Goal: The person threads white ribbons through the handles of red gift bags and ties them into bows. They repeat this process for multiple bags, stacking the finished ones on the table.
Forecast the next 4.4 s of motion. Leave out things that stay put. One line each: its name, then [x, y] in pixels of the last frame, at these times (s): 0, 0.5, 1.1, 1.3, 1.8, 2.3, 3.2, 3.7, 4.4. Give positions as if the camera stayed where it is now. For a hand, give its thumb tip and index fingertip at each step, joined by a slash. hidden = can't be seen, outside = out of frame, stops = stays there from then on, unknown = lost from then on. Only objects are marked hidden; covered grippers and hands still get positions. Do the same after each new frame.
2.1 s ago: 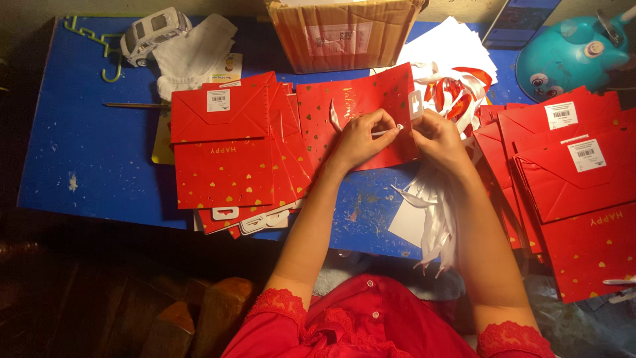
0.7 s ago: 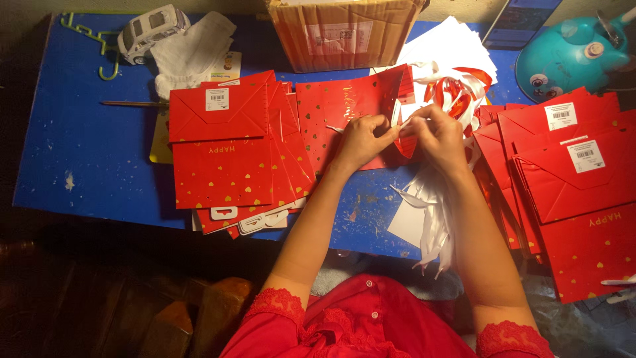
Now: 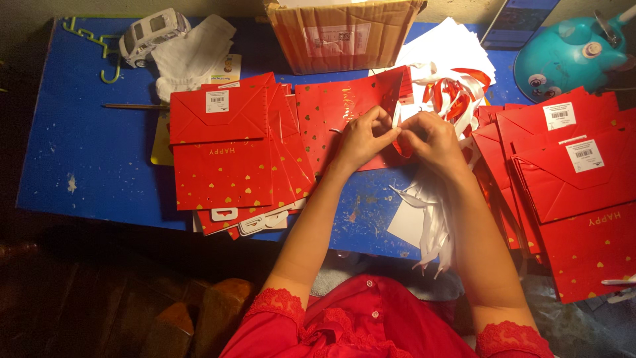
right hand: [406, 133]/[406, 126] [413, 126]/[411, 118] [408, 127]/[411, 123] [410, 124]/[412, 117] [406, 129]/[412, 126] [404, 131]/[406, 120] [405, 131]/[408, 123] [413, 126]/[419, 122] [415, 126]/[420, 125]

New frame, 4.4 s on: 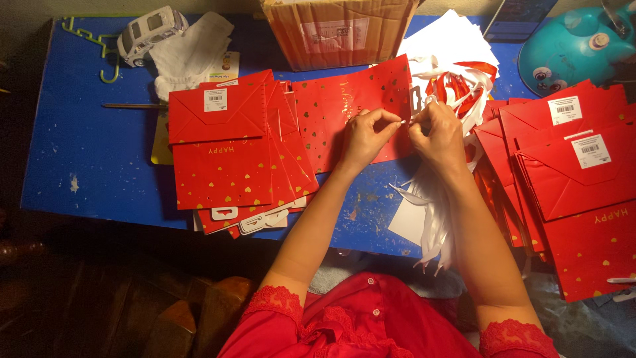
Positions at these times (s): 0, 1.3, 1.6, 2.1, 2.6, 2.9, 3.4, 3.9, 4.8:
red gift bag with gold hearts: [352, 112] [355, 120] [357, 119] [356, 126] [385, 151] [419, 169] [415, 163] [273, 147] [259, 155]
white ribbon: [405, 122] [447, 138] hidden hidden hidden hidden hidden hidden hidden
left hand: [398, 125]/[396, 119] [439, 121]/[405, 91] [423, 117]/[396, 82] [327, 142]/[339, 100] [336, 187]/[350, 144] [362, 208]/[386, 178] [421, 206]/[411, 143] [277, 151]/[290, 113] [327, 163]/[308, 137]
right hand: [415, 123]/[421, 121] [456, 158]/[458, 135] [430, 176]/[434, 156] [415, 164]/[421, 140] [404, 135]/[398, 127] [417, 130]/[411, 117] [422, 145]/[414, 125] [313, 152]/[302, 115] [362, 221]/[364, 193]

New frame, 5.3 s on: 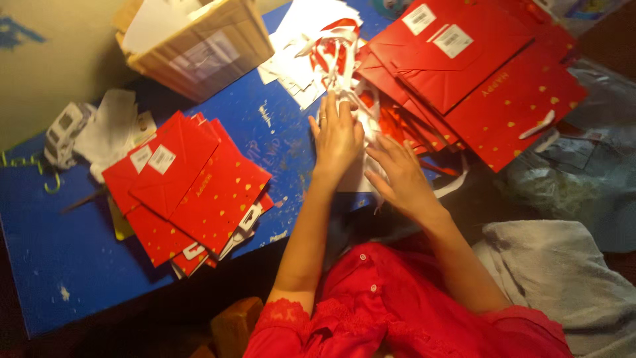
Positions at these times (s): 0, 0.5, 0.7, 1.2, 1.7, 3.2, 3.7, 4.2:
red gift bag with gold hearts: [481, 82] [489, 85] [488, 83] [480, 81] [310, 96] [296, 115] [287, 113] [286, 115]
white ribbon: [538, 125] [538, 125] [538, 125] [510, 101] [369, 98] [324, 99] [315, 97] [310, 102]
left hand: [360, 120]/[351, 105] [516, 158]/[520, 121] [511, 161]/[507, 131] [473, 125]/[464, 122] [364, 138]/[359, 136] [283, 121]/[283, 124] [309, 75]/[307, 80] [306, 91]/[301, 96]
right hand: [368, 172]/[370, 148] [535, 139]/[583, 115] [528, 143]/[572, 120] [544, 131]/[585, 98] [374, 96]/[411, 55] [324, 86]/[322, 76] [304, 87]/[294, 63] [314, 89]/[313, 84]

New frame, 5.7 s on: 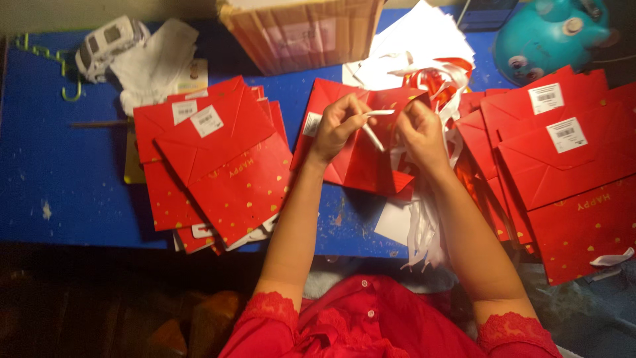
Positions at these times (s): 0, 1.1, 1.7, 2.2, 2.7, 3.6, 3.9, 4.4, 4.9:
white ribbon: [372, 124] [379, 135] [379, 136] [375, 129] [368, 124] [365, 116] [365, 119] [360, 111] [356, 112]
left hand: [366, 117]/[359, 121] [389, 118]/[390, 116] [394, 117]/[394, 117] [389, 116]/[391, 109] [373, 102]/[378, 102] [379, 104]/[380, 98] [387, 109]/[388, 109] [386, 110]/[385, 100] [383, 105]/[385, 107]
right hand: [397, 111]/[397, 119] [404, 114]/[407, 114] [404, 116]/[409, 114] [405, 115]/[409, 114] [403, 114]/[407, 112] [402, 114]/[404, 112] stops

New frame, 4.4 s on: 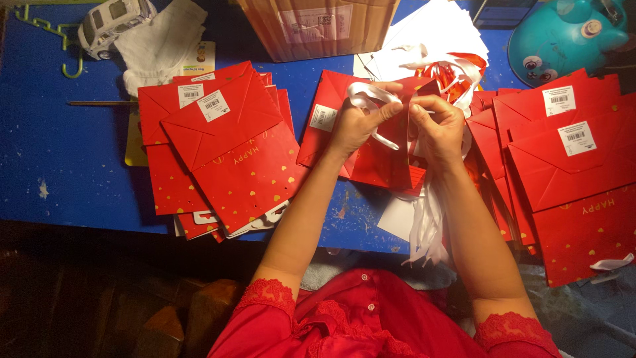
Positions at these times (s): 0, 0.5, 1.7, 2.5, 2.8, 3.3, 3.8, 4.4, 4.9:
red gift bag with gold hearts: [363, 133] [364, 134] [364, 132] [365, 132] [368, 132] [364, 116] [343, 121] [347, 111] [344, 105]
white ribbon: [368, 105] [364, 106] [361, 106] [384, 134] [347, 100] [379, 82] [338, 86] [338, 87] [336, 80]
left hand: [396, 105]/[396, 95] [394, 100]/[395, 103] [400, 104]/[401, 101] [393, 105]/[373, 89] [435, 157]/[411, 135] [431, 148]/[425, 141] [394, 125]/[386, 116] [394, 109]/[375, 103] [394, 99]/[378, 105]
right hand: [412, 107]/[410, 105] [413, 108]/[410, 106] [418, 107]/[422, 105] [421, 107]/[423, 100] [428, 107]/[416, 104] [428, 92]/[431, 90] [409, 104]/[403, 84] [399, 116]/[396, 93] [394, 124]/[393, 113]

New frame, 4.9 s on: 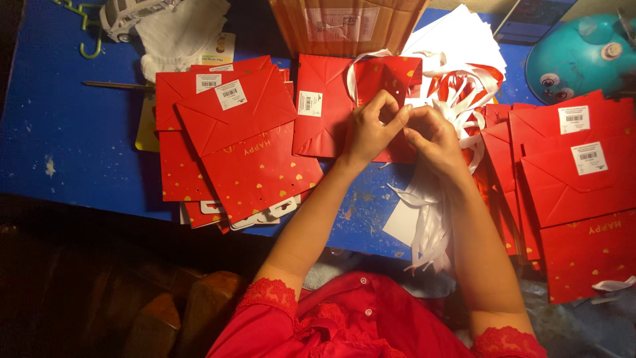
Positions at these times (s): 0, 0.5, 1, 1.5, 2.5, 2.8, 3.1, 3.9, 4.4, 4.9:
red gift bag with gold hearts: [358, 109] [359, 104] [362, 100] [365, 100] [372, 97] [369, 96] stops
white ribbon: [353, 85] [356, 80] [354, 82] [367, 87] [367, 86] [363, 85] [364, 84] [363, 83] [359, 83] [357, 81]
left hand: [409, 108]/[392, 112] [412, 100]/[397, 105] [407, 128]/[401, 120] [411, 112]/[402, 111] [413, 116]/[403, 113] [422, 116]/[398, 114] [423, 119]/[399, 114] [415, 107]/[403, 108] [410, 109]/[398, 110] [410, 109]/[395, 113]
right hand: [405, 133]/[406, 122] [410, 129]/[411, 113] [417, 118]/[418, 113] [440, 101]/[440, 98] [446, 101]/[449, 99] [425, 121]/[421, 95] [423, 116]/[422, 110] [417, 114]/[415, 104] [428, 105]/[429, 105] [416, 115]/[416, 109]

